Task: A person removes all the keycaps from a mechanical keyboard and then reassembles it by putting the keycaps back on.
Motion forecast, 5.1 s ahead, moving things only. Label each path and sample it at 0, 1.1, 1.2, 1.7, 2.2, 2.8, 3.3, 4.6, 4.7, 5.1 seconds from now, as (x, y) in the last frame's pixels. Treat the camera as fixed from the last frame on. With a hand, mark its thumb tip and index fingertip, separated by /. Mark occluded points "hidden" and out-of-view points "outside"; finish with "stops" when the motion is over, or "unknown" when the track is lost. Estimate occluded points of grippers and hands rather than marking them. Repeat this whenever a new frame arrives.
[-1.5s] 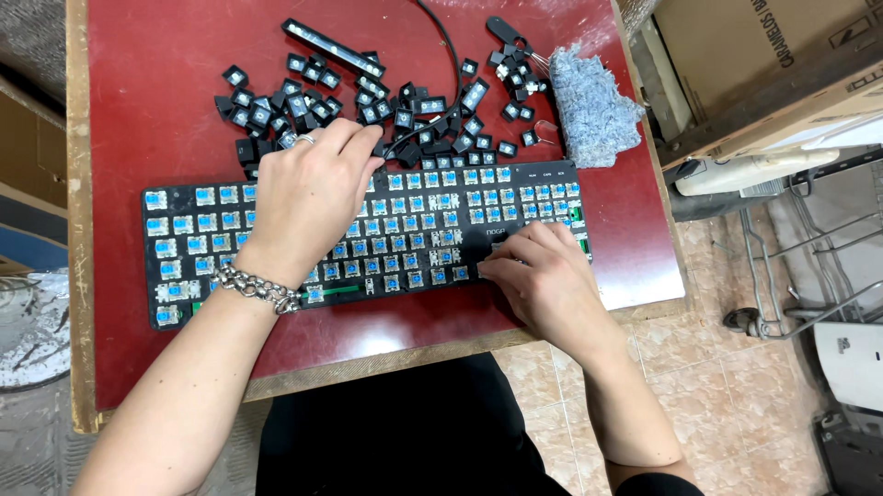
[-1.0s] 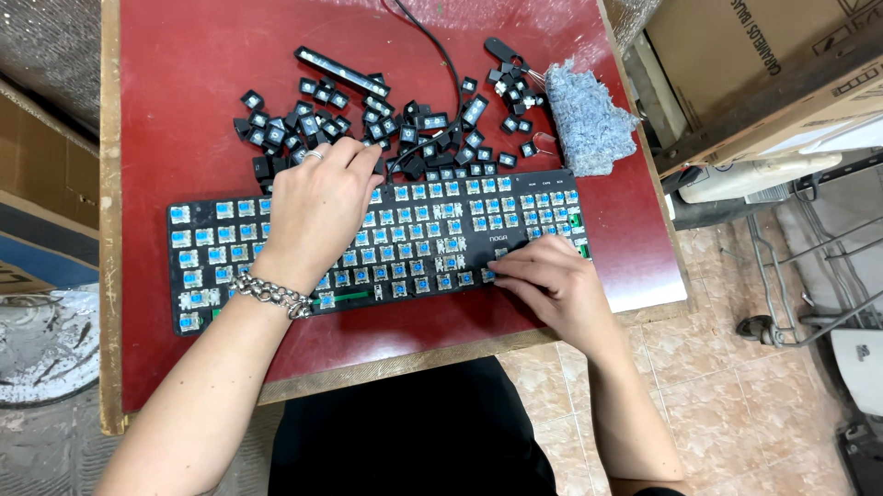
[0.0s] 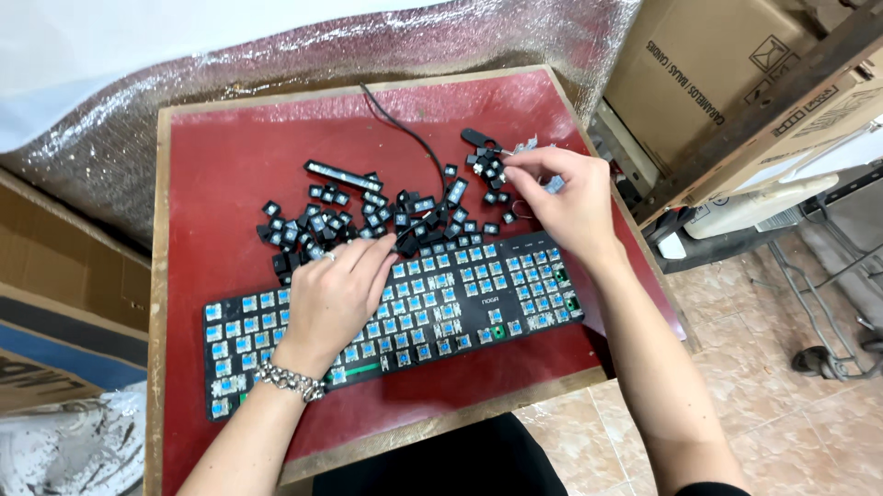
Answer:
blue key switch: hidden hidden hidden hidden hidden (459, 247) (486, 211) (493, 335) stops
left hand: (392, 257)/(393, 242) (495, 172)/(495, 165) (492, 185)/(489, 173) (454, 239)/(456, 216) (424, 260)/(437, 251) (360, 244)/(362, 230) (407, 261)/(408, 243) (420, 267)/(418, 250) stops
right hand: (504, 172)/(502, 164) (557, 142)/(556, 130) (554, 143)/(552, 132) (452, 241)/(447, 218) (441, 274)/(430, 256) (462, 261)/(449, 243) (485, 220)/(474, 205) (493, 335)/(492, 333) stops

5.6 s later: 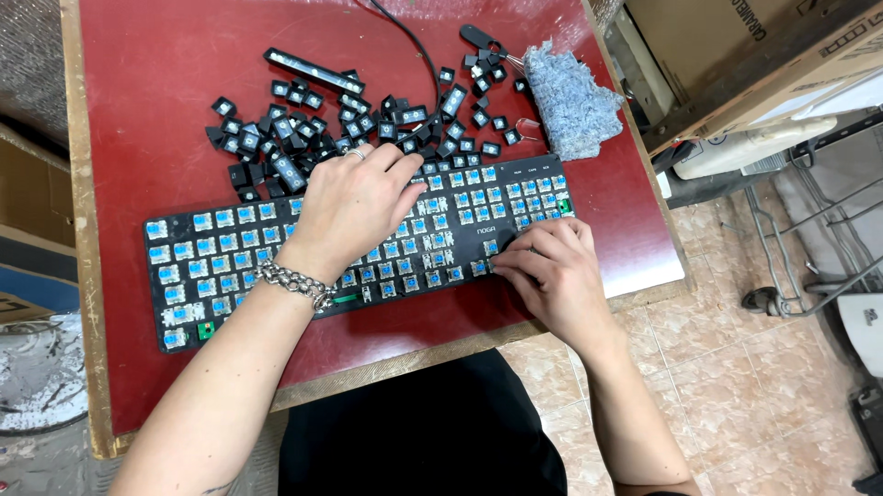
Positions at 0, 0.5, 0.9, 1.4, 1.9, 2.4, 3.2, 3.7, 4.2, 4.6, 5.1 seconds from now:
blue key switch: hidden hidden hidden hidden hidden (494, 82) hidden hidden hidden (477, 106) (482, 105)
left hand: (418, 184)/(418, 164) (416, 182)/(414, 162) (420, 179)/(415, 160) (421, 182)/(418, 161) (423, 181)/(421, 160) (421, 179)/(420, 158) (435, 161)/(441, 151) (426, 158)/(439, 148) (430, 157)/(448, 142) (331, 116)/(346, 93) (315, 123)/(341, 95)
right hand: (497, 264)/(498, 265) (494, 266)/(492, 266) (533, 218)/(535, 206) (508, 76)/(477, 56) (502, 101)/(487, 86) (497, 95)/(486, 67) (439, 172)/(429, 143) (442, 172)/(432, 143) (451, 174)/(438, 143) (483, 115)/(474, 85) (486, 118)/(477, 88)

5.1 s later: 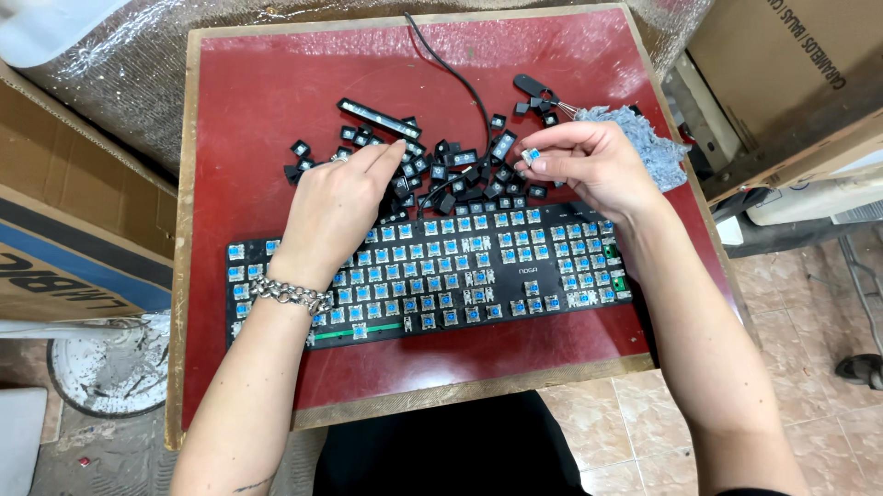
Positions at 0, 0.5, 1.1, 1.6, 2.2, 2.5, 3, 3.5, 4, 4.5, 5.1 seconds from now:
blue key switch: (531, 157) (587, 157) (617, 246) (611, 259) (608, 260) (608, 261) (607, 260) (607, 261) (607, 259) stops
left hand: (375, 172)/(400, 148) (466, 219)/(486, 211) (478, 241)/(491, 229) (486, 240)/(498, 229) (488, 240)/(503, 229) (488, 238)/(506, 229) (488, 240)/(503, 233) (488, 240)/(503, 231) (477, 232)/(494, 224) (314, 158)/(333, 141) (293, 175)/(306, 168)
right hand: (534, 169)/(526, 141) (588, 168)/(589, 144) (623, 254)/(616, 239) (621, 259)/(613, 248) (619, 259)/(615, 253) (621, 259)/(615, 254) (622, 259)/(613, 255) (617, 257)/(610, 254) (620, 254)/(611, 250) (604, 222)/(604, 219) (489, 192)/(478, 190)

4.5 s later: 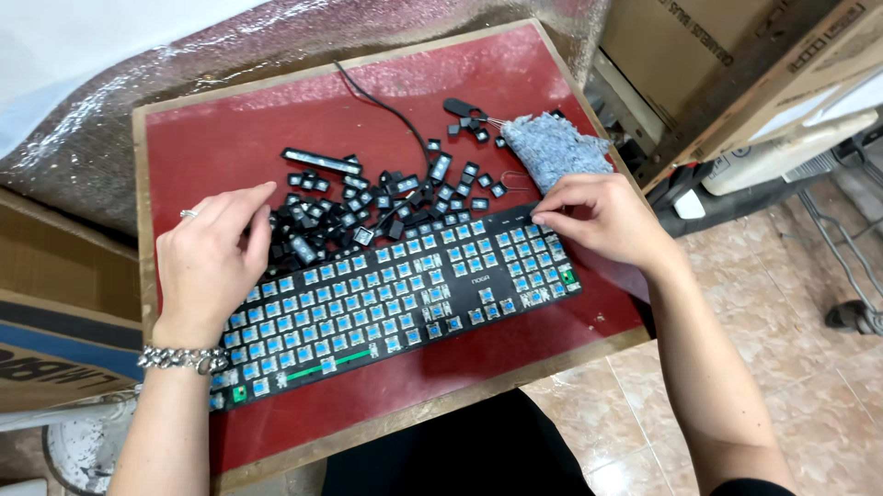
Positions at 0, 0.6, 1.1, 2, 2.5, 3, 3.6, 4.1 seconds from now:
blue-grey cloth: (556, 150) (556, 150) (556, 150) (526, 158) (604, 109) (553, 116) (525, 134) (541, 136)
left hand: (259, 208)/(274, 190) (244, 226)/(256, 218) (271, 250)/(283, 252) (285, 249)/(291, 238) (288, 250)/(293, 240) (289, 249)/(295, 243) stops
right hand: (534, 222)/(534, 219) (425, 212)/(415, 212) (424, 239)/(422, 237) (509, 173)/(529, 135) (619, 98)/(605, 76) (560, 105)/(554, 83) (545, 101)/(534, 86) (496, 149)/(477, 117)

